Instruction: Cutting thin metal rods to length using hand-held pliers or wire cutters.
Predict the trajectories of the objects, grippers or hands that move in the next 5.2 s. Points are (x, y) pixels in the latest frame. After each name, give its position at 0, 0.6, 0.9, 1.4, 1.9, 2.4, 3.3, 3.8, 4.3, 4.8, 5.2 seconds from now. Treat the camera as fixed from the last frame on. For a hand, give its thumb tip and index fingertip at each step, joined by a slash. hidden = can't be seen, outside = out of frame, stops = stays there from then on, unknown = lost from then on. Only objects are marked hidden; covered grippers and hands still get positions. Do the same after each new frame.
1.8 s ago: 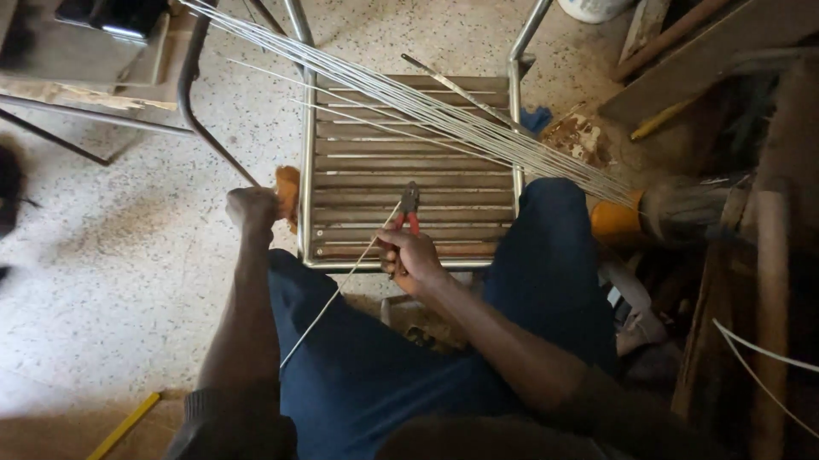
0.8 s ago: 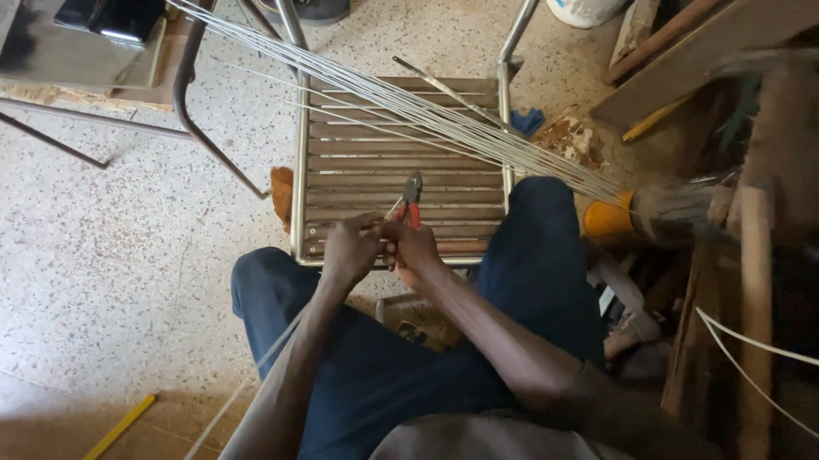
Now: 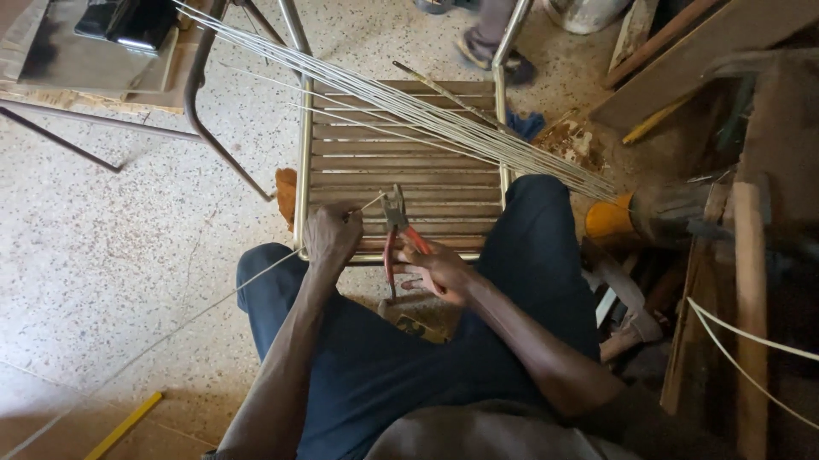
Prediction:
right hand: (400, 246)/(393, 234) (402, 250)/(401, 235) (399, 251)/(397, 235) (392, 254)/(388, 232) (392, 259)/(390, 235) (391, 259)/(389, 232) (388, 253)/(385, 244) (390, 255)/(386, 251) (386, 257)/(383, 249) (389, 262)/(391, 256) (391, 263)/(393, 252)

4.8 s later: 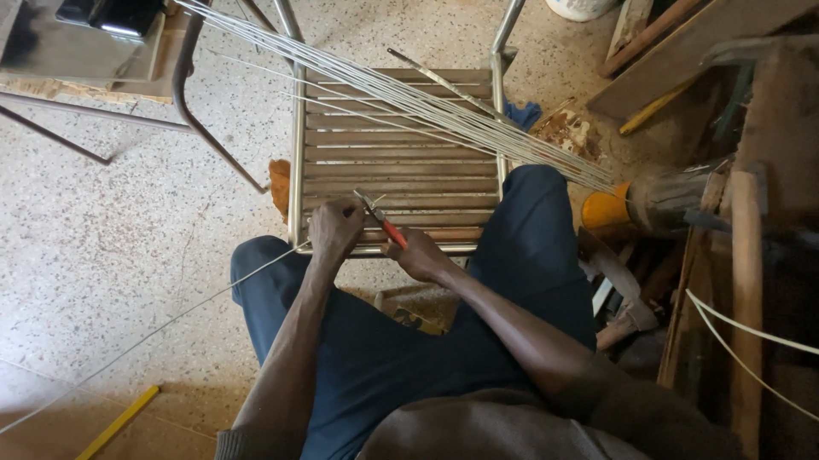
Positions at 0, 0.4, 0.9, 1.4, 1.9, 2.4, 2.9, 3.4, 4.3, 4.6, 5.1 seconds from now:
long thin metal rod: (220, 293) (221, 292) (220, 296) (227, 304) (217, 285) (218, 286) (231, 308) (234, 287) (220, 296) (248, 322) (220, 310)
left hand: (360, 213)/(364, 212) (362, 211)/(364, 217) (361, 209)/(366, 213) (351, 207)/(349, 210) (356, 210)/(354, 209) (356, 208)/(353, 202) (353, 202)/(352, 197) (356, 207)/(354, 204) (342, 215)/(352, 225) (350, 202)/(350, 199) (360, 200)/(361, 200)
right hand: (385, 253)/(388, 247) (388, 254)/(389, 243) (385, 242)/(381, 238) (402, 251)/(390, 249) (393, 251)/(387, 233) (400, 249)/(390, 230) (390, 235)/(385, 244) (394, 248)/(394, 230) (410, 243)/(410, 211) (400, 239)/(393, 234) (396, 242)/(396, 220)

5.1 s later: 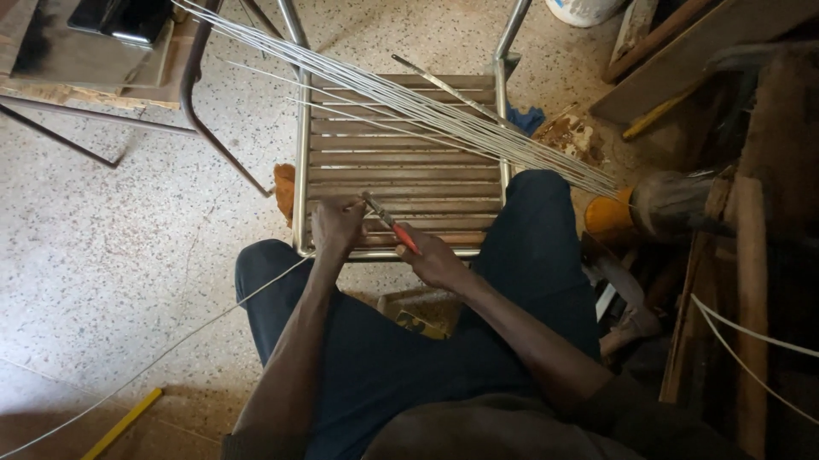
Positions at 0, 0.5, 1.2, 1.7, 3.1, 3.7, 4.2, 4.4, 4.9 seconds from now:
red-handled pliers: (393, 225) (395, 227) (402, 219) (398, 194) (400, 228) stops
long thin metal rod: (224, 313) (212, 308) (203, 283) (226, 297) (239, 313) (228, 304) stops
left hand: (363, 205)/(364, 205) (275, 201)/(280, 210) (261, 179)/(260, 180) (366, 215)/(367, 218) (361, 212)/(360, 213) (376, 219)/(374, 218) stops
right hand: (399, 247)/(399, 225) (400, 238)/(397, 229) (406, 232)/(403, 228) (382, 205)/(384, 204) (410, 245)/(410, 233) (399, 250)/(390, 232) (404, 252)/(396, 233) (399, 253)/(395, 234) (395, 253)/(389, 232)

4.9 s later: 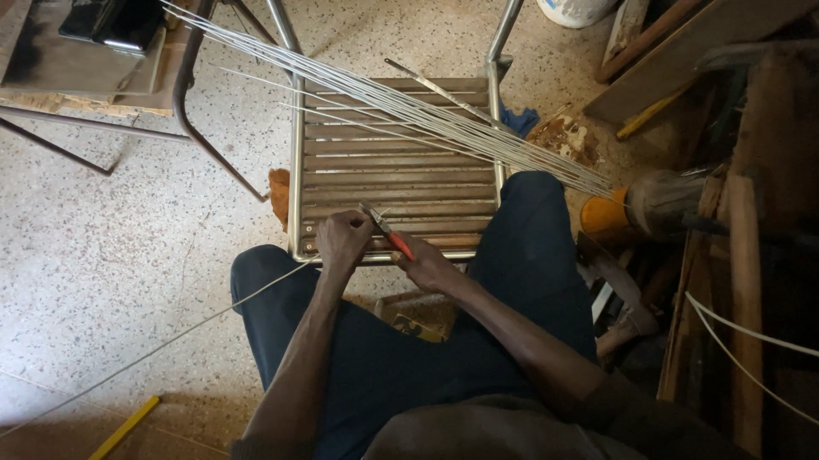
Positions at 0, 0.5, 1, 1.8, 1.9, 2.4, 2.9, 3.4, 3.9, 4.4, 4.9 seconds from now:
long thin metal rod: (223, 312) (222, 308) (223, 306) (220, 307) (220, 311) (227, 297) (218, 295) (229, 304) (228, 317) (231, 315) (236, 313)
left hand: (368, 223)/(371, 223) (369, 225)/(370, 225) (366, 224)/(368, 226) (361, 223)/(363, 221) (362, 223)/(361, 220) (356, 222)/(355, 220) (362, 222)/(363, 220) (361, 209)/(358, 208) (363, 215)/(362, 219) (364, 215)/(356, 219) (365, 215)/(363, 219)
right hand: (391, 257)/(385, 236) (389, 256)/(395, 261) (391, 261)/(399, 269) (385, 255)/(382, 256) (392, 260)/(387, 252) (400, 260)/(396, 238) (396, 257)/(395, 233) (389, 245)/(383, 253) (406, 253)/(403, 227) (394, 247)/(392, 254) (400, 253)/(400, 228)

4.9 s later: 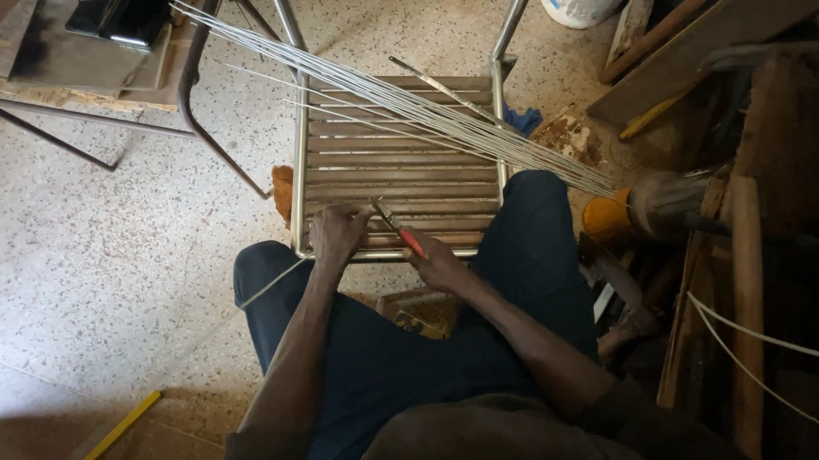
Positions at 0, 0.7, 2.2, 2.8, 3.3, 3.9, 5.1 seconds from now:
red-handled pliers: (401, 230) (392, 232) (390, 211) (397, 191) (413, 175) (402, 231) (393, 230)
long thin metal rod: (239, 308) (215, 286) (233, 292) (238, 305) (237, 288) (241, 313) (227, 303)
left hand: (369, 213)/(367, 217) (362, 213)/(360, 216) (329, 205)/(327, 207) (366, 220)/(368, 223) (382, 221)/(379, 232) (355, 218)/(355, 216) (370, 224)/(371, 223)
right hand: (403, 250)/(403, 226) (398, 259)/(392, 238) (388, 227)/(387, 222) (383, 213)/(385, 207) (403, 206)/(403, 196) (405, 246)/(402, 232) (392, 251)/(388, 234)

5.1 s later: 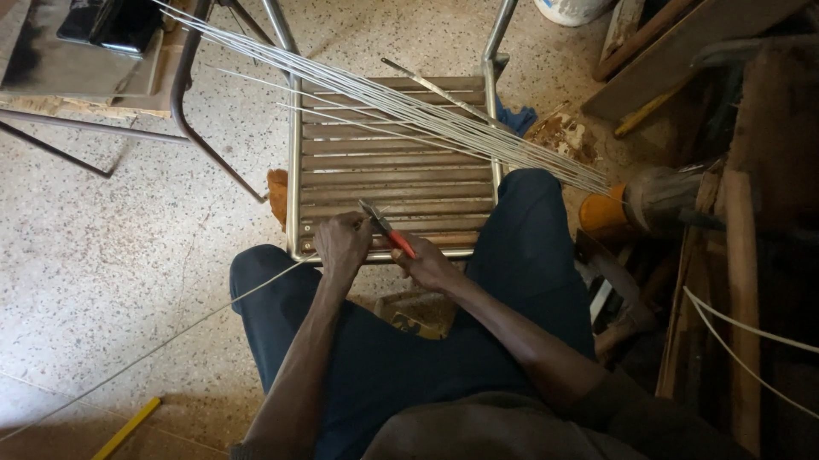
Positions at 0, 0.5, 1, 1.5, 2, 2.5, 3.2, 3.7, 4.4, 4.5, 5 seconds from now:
red-handled pliers: (388, 231) (389, 231) (388, 234) (388, 234) (386, 232) (395, 235) (393, 237) (389, 237) (394, 226) (391, 226) (402, 217)
long thin metal rod: (223, 308) (231, 317) (230, 315) (228, 315) (228, 317) (221, 310) (222, 309) (235, 310) (227, 296) (233, 304) (244, 329)
left hand: (365, 226)/(367, 224) (367, 224)/(369, 223) (371, 226)/(371, 226) (370, 226)/(369, 226) (364, 225)/(366, 226) (353, 226)/(354, 225) (350, 223)/(351, 222) (355, 215)/(353, 218) (349, 214)/(352, 214) (350, 211)/(351, 208) (349, 218)/(353, 221)
right hand: (387, 252)/(383, 235) (388, 250)/(384, 235) (392, 259)/(387, 247) (390, 259)/(388, 253) (390, 253)/(383, 237) (395, 255)/(392, 239) (400, 255)/(394, 253) (395, 247)/(389, 257) (398, 242)/(393, 237) (395, 239)/(388, 239) (412, 243)/(408, 214)

